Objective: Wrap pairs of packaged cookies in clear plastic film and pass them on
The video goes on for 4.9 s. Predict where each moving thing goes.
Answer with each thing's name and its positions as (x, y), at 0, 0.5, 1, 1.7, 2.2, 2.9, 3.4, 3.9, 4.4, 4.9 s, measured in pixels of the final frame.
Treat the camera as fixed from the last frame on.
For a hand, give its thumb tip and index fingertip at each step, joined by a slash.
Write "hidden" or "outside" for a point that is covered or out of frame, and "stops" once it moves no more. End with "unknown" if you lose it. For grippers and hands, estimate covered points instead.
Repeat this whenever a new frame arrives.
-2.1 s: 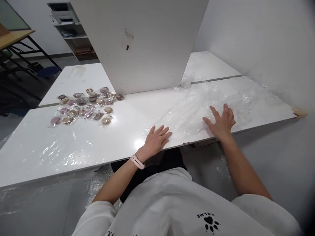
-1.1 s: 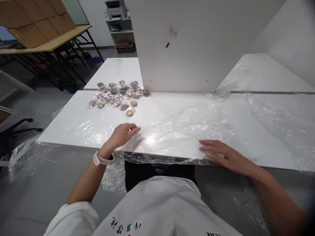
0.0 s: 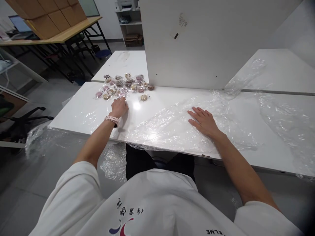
clear plastic film sheet: (190, 125) (190, 125) (190, 125) (202, 125) (208, 123) (177, 124) (174, 122) (179, 121) (178, 121) (181, 123)
packaged tan cookie: (134, 105) (134, 105) (134, 105) (134, 105) (134, 105) (189, 150) (183, 132) (186, 123) (186, 124) (186, 120)
packaged brown cookie: (129, 99) (129, 99) (129, 99) (129, 99) (148, 118) (170, 141) (171, 132) (172, 120) (172, 121) (173, 118)
left hand: (130, 100)/(126, 102) (191, 136)/(194, 126) (146, 150)/(144, 134) (175, 107)/(178, 105) (215, 131)/(212, 122) (170, 146)/(178, 134) (171, 131)/(172, 126) (168, 117)/(166, 121) (169, 117)/(167, 117) (177, 122)/(177, 122)
right hand: (190, 120)/(188, 112) (191, 120)/(188, 112) (191, 150)/(188, 142) (188, 153)/(187, 153) (187, 151)/(196, 146) (191, 151)/(189, 149) (185, 136)/(187, 128) (192, 120)/(195, 128) (191, 120)/(188, 120) (189, 122)/(187, 120)

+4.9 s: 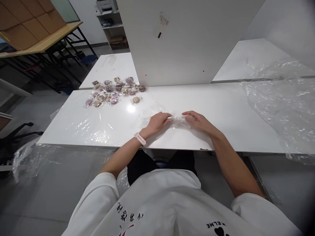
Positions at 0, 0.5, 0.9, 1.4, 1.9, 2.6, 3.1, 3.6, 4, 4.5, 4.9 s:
clear plastic film sheet: (176, 120) (174, 112) (178, 107) (187, 110) (220, 78) hidden hidden hidden hidden hidden hidden
clear plastic film sheet: (283, 115) (283, 115) (283, 115) (283, 115) (283, 115) (255, 117) (182, 122) (165, 119) (171, 117) stops
packaged tan cookie: (180, 117) (180, 113) (181, 109) (188, 109) hidden hidden hidden hidden hidden hidden hidden
packaged brown cookie: (168, 116) (168, 112) (173, 102) (184, 104) hidden hidden hidden hidden hidden hidden hidden
packaged dark brown cookie: (142, 88) (142, 88) (142, 88) (142, 88) (142, 88) (142, 88) (142, 88) (142, 88) (142, 88) (149, 101) (148, 97)
left hand: (172, 120)/(171, 119) (165, 117)/(166, 106) (167, 101)/(175, 100) (181, 104)/(181, 104) (181, 108)/(183, 105) (178, 104)/(181, 102) (161, 126)/(162, 120) (136, 108)/(136, 110) (145, 99)/(138, 83) (152, 106)/(150, 97) (149, 97)/(146, 97)
right hand: (184, 118)/(182, 116) (186, 112)/(186, 110) (186, 112)/(186, 111) (191, 111)/(191, 111) (219, 70)/(221, 70) (204, 124)/(207, 116) (207, 121)/(208, 115) unknown

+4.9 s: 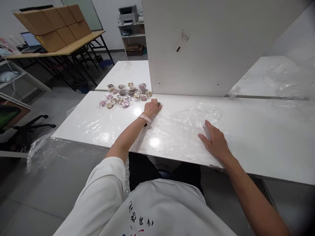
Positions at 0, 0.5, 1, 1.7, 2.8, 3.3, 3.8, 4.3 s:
clear plastic film sheet: (185, 128) hidden hidden (191, 145) (187, 130) (184, 130) (192, 131) (184, 130)
packaged tan cookie: hidden (120, 104) (103, 105) hidden hidden (179, 136) (183, 135) (186, 133)
packaged dark brown cookie: (158, 104) (123, 91) (105, 77) hidden (202, 142) (202, 142) (202, 142) (205, 145)
left hand: (161, 105)/(157, 104) (121, 79)/(128, 92) (88, 65)/(111, 81) (180, 120)/(174, 125) (193, 145)/(194, 131) (154, 150)/(158, 150) (195, 121)/(194, 119) (183, 133)/(183, 127)

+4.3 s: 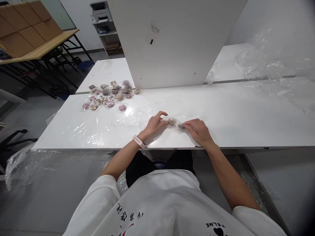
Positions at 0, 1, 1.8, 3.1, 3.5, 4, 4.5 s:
clear plastic film sheet: (170, 120) (173, 119) (172, 110) (179, 108) (182, 105) (185, 105) (209, 82)
packaged tan cookie: (171, 122) (169, 120) (168, 109) (178, 107) (180, 105) (184, 103) hidden
packaged dark brown cookie: (182, 126) (179, 120) (180, 110) (181, 98) (186, 91) (186, 97) hidden
left hand: (168, 122)/(168, 116) (165, 114)/(163, 121) (159, 107)/(162, 102) (174, 103)/(176, 103) (183, 107)/(186, 104) (183, 109)/(180, 103) (177, 112)/(179, 106)
right hand: (186, 125)/(183, 126) (181, 113)/(185, 122) (184, 104)/(183, 107) (175, 113)/(181, 97) (180, 110)/(182, 103) (189, 102)/(189, 104) (215, 71)/(222, 70)

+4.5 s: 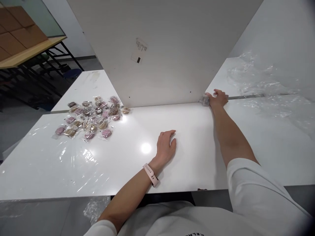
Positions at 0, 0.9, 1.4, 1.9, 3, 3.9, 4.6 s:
clear plastic film sheet: (278, 110) (221, 168) (205, 156) (188, 157) (172, 163) (169, 156) (169, 156)
left hand: (172, 140)/(175, 132) (186, 164)/(188, 154) (162, 184)/(174, 181) (114, 205)/(120, 198) (115, 194)/(119, 185) (123, 139)/(114, 125) (120, 133)/(122, 129)
right hand: (211, 90)/(217, 88) (199, 201)/(189, 184) (215, 136)/(217, 132) (227, 137)/(222, 125) (231, 143)/(236, 131) (168, 150)/(165, 136) (168, 149)/(167, 137)

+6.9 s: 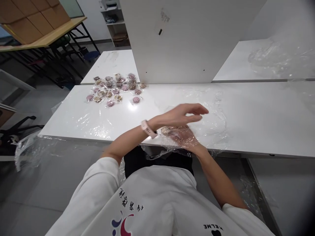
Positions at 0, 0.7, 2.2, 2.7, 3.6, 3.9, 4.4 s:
clear plastic film sheet: (192, 125) (195, 122) (175, 117) (172, 117) (172, 109) (171, 109) (179, 109)
packaged golden cookie: (166, 131) hidden (174, 127) (177, 119) (177, 111) (177, 111) hidden
packaged purple-brown cookie: hidden hidden (163, 125) (165, 119) (168, 108) (168, 107) hidden
left hand: (199, 119)/(205, 118) (164, 137)/(181, 131) (158, 131)/(164, 125) (161, 114)/(160, 113) (162, 113)/(166, 112) (157, 103)/(155, 102) (175, 116)/(179, 107)
right hand: (171, 134)/(167, 126) (209, 133)/(204, 126) (180, 136)/(178, 125) (186, 115)/(185, 114) (181, 106)/(181, 112) (181, 106)/(181, 112) (183, 105)/(182, 108)

